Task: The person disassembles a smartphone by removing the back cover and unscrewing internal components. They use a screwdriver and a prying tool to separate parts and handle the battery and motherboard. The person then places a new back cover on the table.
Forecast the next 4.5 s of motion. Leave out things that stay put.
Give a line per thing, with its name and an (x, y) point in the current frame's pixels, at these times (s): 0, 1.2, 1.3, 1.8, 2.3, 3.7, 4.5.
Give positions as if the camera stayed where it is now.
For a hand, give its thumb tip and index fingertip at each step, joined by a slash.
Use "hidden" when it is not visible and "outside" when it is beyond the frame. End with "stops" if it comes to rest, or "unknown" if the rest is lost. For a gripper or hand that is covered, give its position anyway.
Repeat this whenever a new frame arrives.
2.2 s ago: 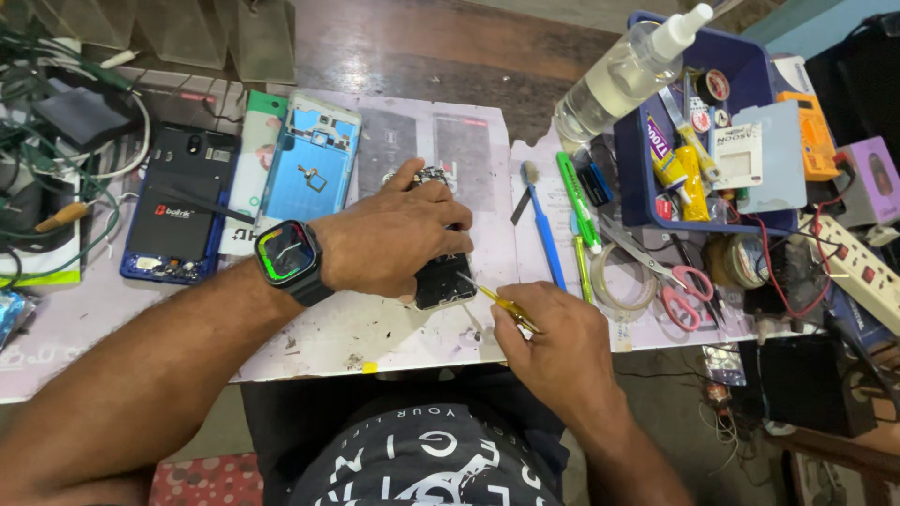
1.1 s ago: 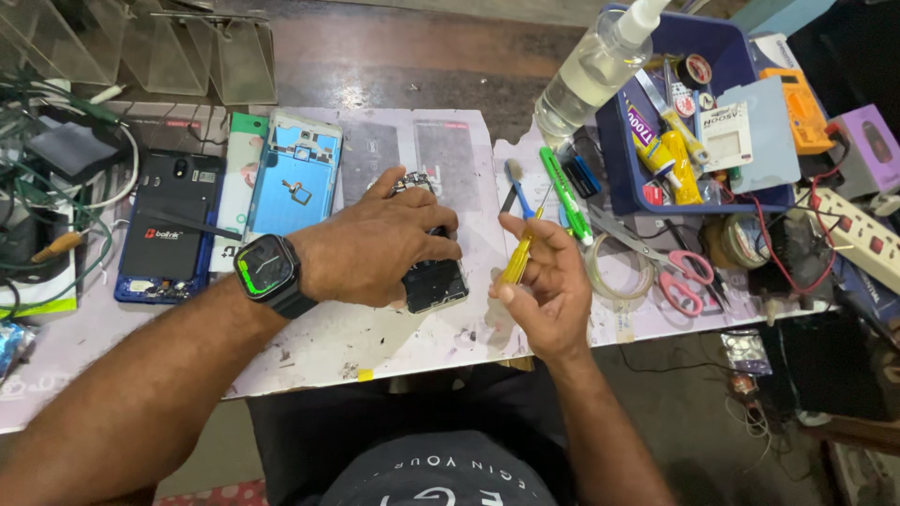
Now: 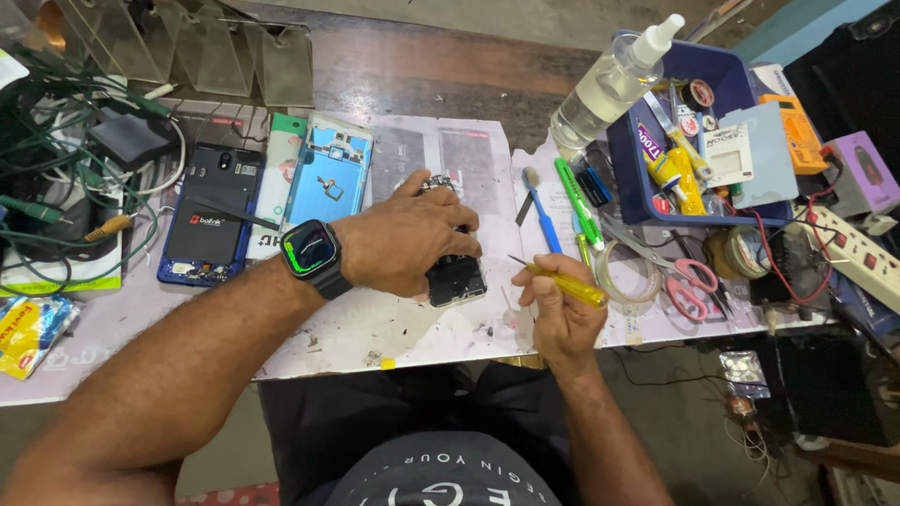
yellow-handled screwdriver: (561, 282) (561, 276) (560, 274) (554, 275) (549, 287) (526, 292) (525, 291)
left hand: (415, 292)/(479, 255) (415, 292)/(482, 253) (415, 292)/(482, 254) (416, 293)/(482, 252) (413, 292)/(481, 248) (413, 291)/(475, 236) (412, 289)/(474, 237)
right hand: (538, 277)/(539, 257) (541, 275)/(540, 257) (542, 274)/(540, 256) (535, 278)/(535, 259) (520, 280)/(526, 268) (500, 290)/(502, 278) (498, 290)/(503, 277)

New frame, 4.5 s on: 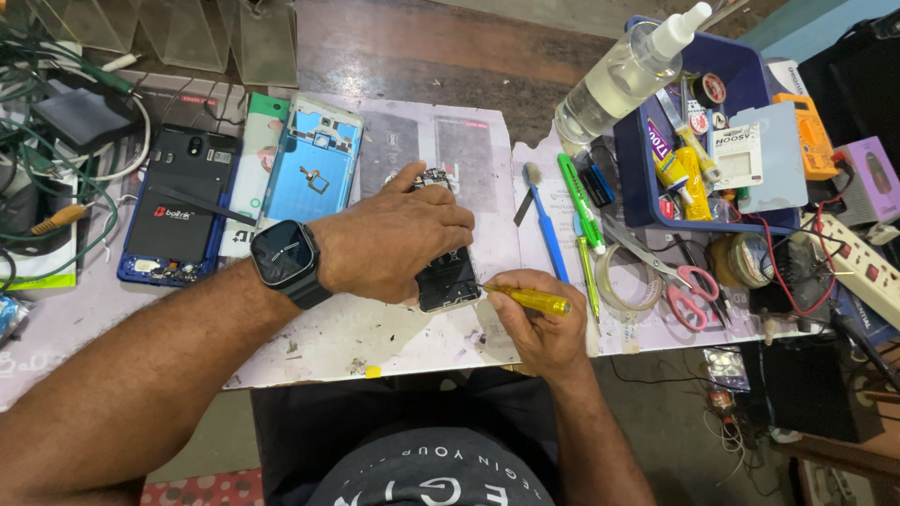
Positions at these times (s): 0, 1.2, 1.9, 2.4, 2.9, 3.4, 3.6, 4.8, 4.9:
yellow-handled screwdriver: (523, 297) (515, 298) (484, 339) (484, 340) (480, 342) (482, 352) (517, 327) (499, 287) (499, 287)
plastic card with purple print and pale blue back: (772, 157) (772, 157) (772, 157) (772, 157) (772, 157) (772, 157) (772, 157) (812, 141) (857, 117)
left hand: (402, 291)/(471, 237) (406, 293)/(470, 239) (430, 302)/(474, 249) (433, 279)/(473, 265) (416, 275)/(477, 266) (434, 263)/(477, 263) (430, 259)/(483, 261) (411, 251)/(461, 254) (414, 252)/(463, 255)
right hand: (494, 294)/(500, 281) (484, 297)/(495, 282) (472, 329)/(470, 311) (475, 332)/(473, 310) (472, 336)/(469, 310) (478, 339)/(481, 324) (521, 325)/(521, 307) (823, 158)/(861, 125) (846, 169)/(867, 146)

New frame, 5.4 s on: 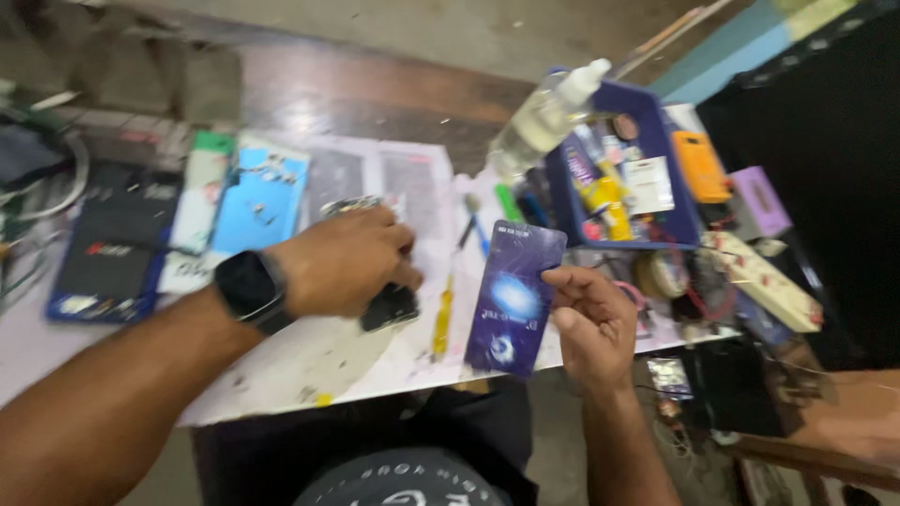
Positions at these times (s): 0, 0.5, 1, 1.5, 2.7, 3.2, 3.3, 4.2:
plastic card with purple print and pale blue back: (515, 298) (445, 322) (440, 318) (439, 316) (431, 313) (425, 310) (425, 309) (448, 311)
left hand: (369, 295)/(422, 287) (373, 287)/(427, 284) (368, 286)/(426, 283) (367, 290)/(422, 286) (331, 281)/(400, 206) (325, 286)/(395, 206) (324, 285)/(394, 206) (343, 263)/(382, 228)
right hand: (549, 309)/(548, 277) (461, 314)/(469, 289) (454, 309)/(462, 284) (452, 306)/(460, 282) (441, 307)/(472, 247) (427, 299)/(448, 241) (428, 299)/(449, 241) (448, 297)/(448, 241)

